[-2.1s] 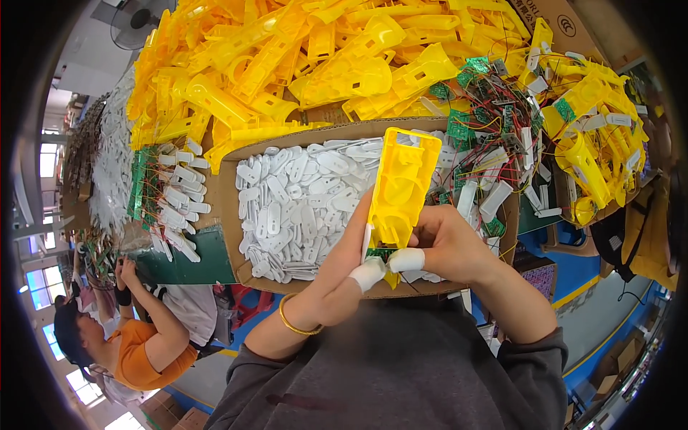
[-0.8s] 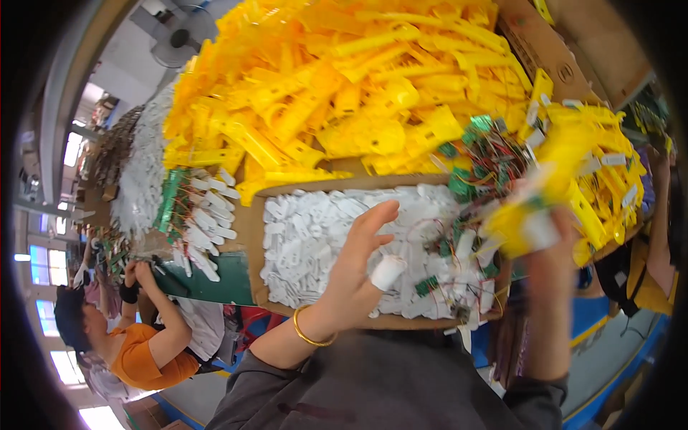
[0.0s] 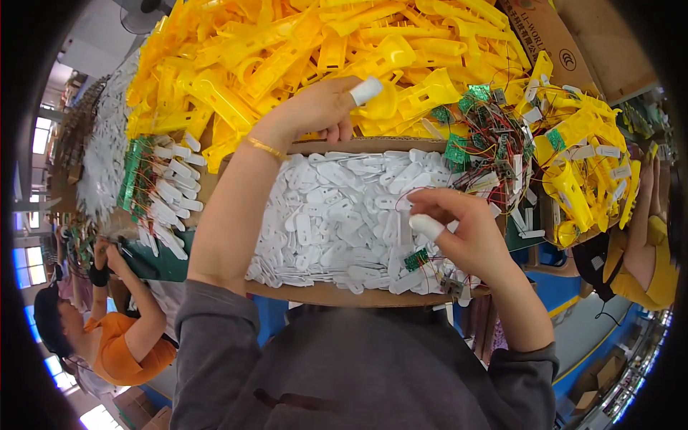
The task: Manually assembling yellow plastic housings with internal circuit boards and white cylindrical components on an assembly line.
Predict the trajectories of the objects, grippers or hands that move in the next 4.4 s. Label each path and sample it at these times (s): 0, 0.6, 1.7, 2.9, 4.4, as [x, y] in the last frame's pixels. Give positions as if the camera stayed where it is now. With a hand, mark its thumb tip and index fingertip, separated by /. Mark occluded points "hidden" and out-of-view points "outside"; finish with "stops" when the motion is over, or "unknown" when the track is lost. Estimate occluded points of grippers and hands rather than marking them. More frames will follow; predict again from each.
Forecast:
yellow plastic housing: [368, 101] [278, 208] [324, 225] [315, 215] [406, 211]
green circuit board with wires: hidden hidden [449, 196] [354, 263] [387, 263]
flat white plastic piece: hidden hidden [326, 250] [308, 234] [368, 246]
left hand: [372, 96]/[367, 99] [298, 268]/[289, 189] [356, 268]/[352, 233] [298, 225]/[345, 215] [373, 264]/[374, 220]
right hand: [421, 225]/[414, 201] [359, 228]/[353, 222] [456, 225]/[447, 204] [362, 274]/[360, 244] [377, 257]/[371, 241]

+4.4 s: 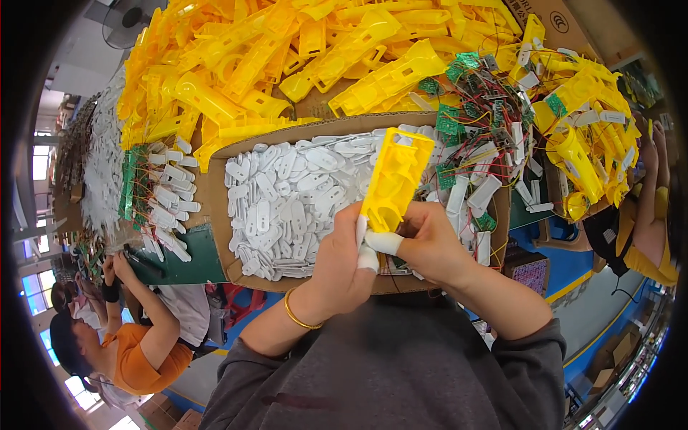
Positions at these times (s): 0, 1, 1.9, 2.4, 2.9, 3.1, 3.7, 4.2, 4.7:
yellow plastic housing: [211, 102] [211, 102] [157, 83] [311, 186] [341, 202] [342, 210] [313, 222] [297, 216] [284, 216]
green circuit board with wires: hidden hidden hidden hidden [445, 173] [445, 173] [424, 193] [365, 233] [341, 240]
flat white plastic piece: hidden hidden hidden hidden [361, 237] [360, 244] [323, 249] [342, 261] [329, 253]
left hand: [367, 249]/[364, 202] [262, 170]/[260, 141] [149, 123]/[144, 102] [333, 247]/[310, 200] [323, 208]/[358, 210] [332, 221]/[361, 217] [335, 258]/[350, 227] [370, 254]/[343, 230] [353, 246]/[333, 225]
right hand: [371, 242]/[364, 224] [653, 136]/[655, 121] [400, 201]/[388, 191] [367, 260]/[358, 246] [365, 226]/[362, 234] [366, 231]/[364, 235] [453, 200]/[432, 189] [380, 230]/[392, 232] [391, 234]/[361, 215]

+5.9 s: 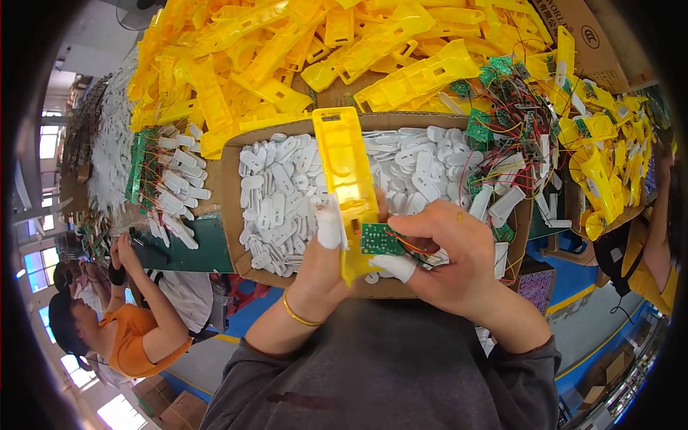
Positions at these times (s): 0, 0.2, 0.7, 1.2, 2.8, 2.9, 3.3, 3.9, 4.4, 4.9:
yellow plastic housing: [348, 191] [361, 189] [370, 186] [415, 193] hidden hidden hidden hidden hidden hidden
yellow plastic housing: [417, 80] [417, 80] [417, 80] [417, 80] [312, 83] [299, 96] [317, 209] [364, 211] [383, 212] [347, 219]
green circuit board with wires: [381, 239] [373, 239] [383, 236] [409, 253] hidden hidden hidden hidden hidden hidden
green circuit board with wires: hidden hidden hidden hidden hidden hidden hidden hidden [478, 184] [482, 159]
flat white plastic piece: [335, 219] [339, 219] [360, 224] [382, 230] hidden hidden hidden hidden hidden hidden
flat white plastic piece: hidden hidden hidden hidden hidden hidden hidden [390, 229] [395, 245] [357, 256]
left hand: [323, 204]/[376, 193] [336, 212]/[380, 190] [348, 205]/[391, 197] [393, 255]/[401, 197] [295, 78]/[319, 68] [274, 104]/[297, 82] [325, 249]/[318, 190] [375, 230]/[363, 190] [371, 210]/[398, 197] [389, 270]/[370, 214]
right hand: [388, 254]/[396, 227] [388, 250]/[386, 227] [396, 245]/[392, 227] [438, 227]/[445, 192] [529, 211]/[523, 183] [487, 235]/[476, 212] [409, 210]/[408, 203] [403, 247]/[398, 243] [405, 247]/[402, 251] [474, 200]/[477, 194]

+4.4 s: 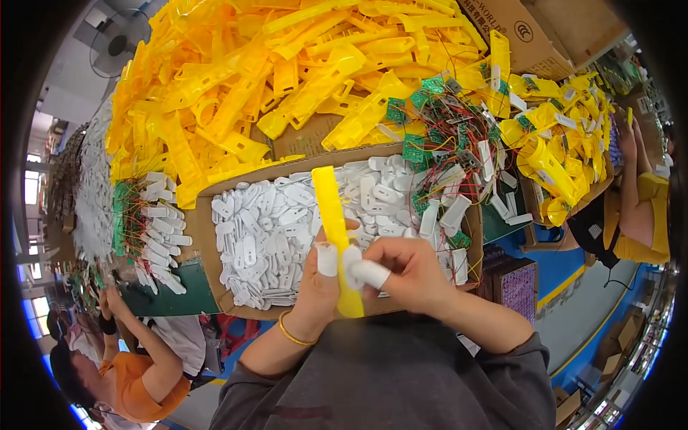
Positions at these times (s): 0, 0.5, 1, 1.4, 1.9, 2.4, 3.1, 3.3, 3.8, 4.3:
yellow plastic housing: [338, 240] [312, 251] [252, 257] [274, 239] [298, 226] [332, 214] [374, 207] [370, 200] hidden hidden
yellow plastic housing: [314, 91] [314, 91] [314, 91] [314, 91] [314, 91] [314, 91] [314, 91] [314, 91] [318, 84] [280, 163]
green circuit board with wires: [420, 201] [421, 178] [321, 280] [355, 244] [352, 262] [345, 257] [361, 257] [362, 250] hidden hidden
flat white plastic piece: [351, 267] [321, 281] [273, 279] [304, 266] [297, 240] [319, 243] [348, 249] [349, 242] hidden hidden
left hand: [325, 240]/[351, 225] [351, 290]/[328, 243] [295, 275]/[272, 237] [342, 270]/[312, 228] [320, 232]/[326, 217] [315, 235]/[348, 220] [357, 261]/[351, 220] [362, 255]/[349, 209] [318, 93]/[307, 87] [281, 173]/[270, 131]
right hand: [360, 267]/[359, 271] [422, 216]/[424, 209] [332, 290]/[305, 265] [372, 255]/[348, 222] [365, 273]/[356, 244] [362, 268]/[346, 249] [361, 260]/[352, 235] [363, 252]/[352, 229] [607, 117]/[603, 110] [419, 214]/[401, 203]

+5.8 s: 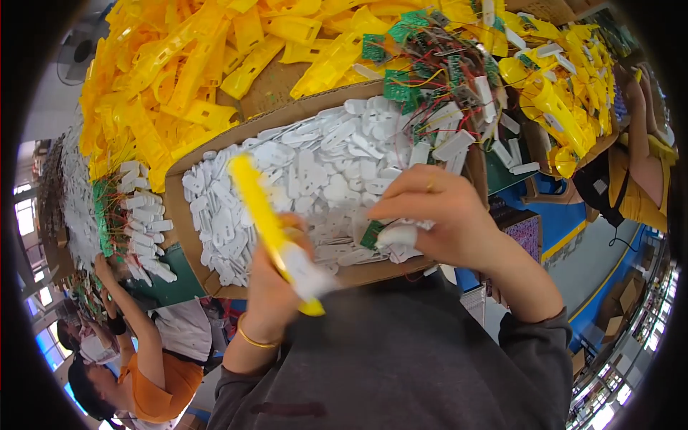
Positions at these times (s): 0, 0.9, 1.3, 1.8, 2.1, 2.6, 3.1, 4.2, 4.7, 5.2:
yellow plastic housing: [272, 229] [231, 235] [245, 217] [289, 192] [288, 186] [334, 163] [373, 162] hidden hidden hidden
yellow plastic housing: hidden hidden hidden hidden hidden hidden hidden [217, 12] [268, 210] [285, 200]
green circuit board with wires: [373, 234] [295, 233] [308, 233] [327, 234] [312, 234] [340, 222] [360, 225] hidden hidden hidden
flat white plastic piece: [297, 264] [238, 254] [247, 232] [278, 225] [291, 219] [313, 210] [341, 212] hidden hidden hidden
left hand: [331, 277]/[303, 221] [259, 243]/[243, 212] [270, 243]/[252, 206] [323, 259]/[317, 189] [297, 232]/[312, 183] [332, 230]/[337, 177] [348, 224]/[340, 177] [178, 53]/[168, 36] [262, 228]/[270, 190] [283, 201]/[304, 185]
right hand: [390, 229]/[389, 218] [317, 283]/[304, 225] [324, 267]/[322, 216] [340, 254]/[330, 221] [335, 236]/[314, 213] [352, 226]/[348, 177] [354, 224]/[345, 202] [409, 162]/[384, 151] [365, 209]/[357, 197] [344, 238]/[334, 213]

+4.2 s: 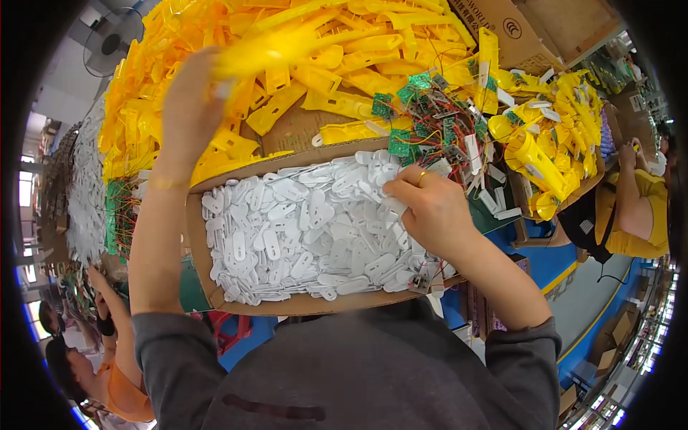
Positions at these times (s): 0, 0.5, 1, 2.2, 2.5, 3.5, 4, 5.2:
yellow plastic housing: [269, 51] [289, 232] [305, 226] [251, 241] [235, 256] [266, 228] [309, 208] [354, 178]
green circuit board with wires: hidden hidden hidden [344, 201] [479, 94] [329, 228] [321, 249] hidden
flat white plastic piece: hidden hidden [344, 251] [263, 269] [257, 283] [287, 243] [296, 237] [327, 218]
left hand: [230, 78]/[223, 60] [283, 247]/[292, 216] [304, 227]/[322, 216] [305, 268]/[287, 231] [289, 267]/[267, 238] [316, 243]/[299, 218] [282, 230]/[333, 212] [344, 239]/[327, 189]
right hand: [411, 206]/[392, 195] [371, 242]/[365, 231] [353, 262]/[347, 242] [369, 200]/[352, 188] [476, 104]/[496, 66] [366, 238]/[327, 207] [337, 255]/[324, 233] [342, 228]/[334, 210]

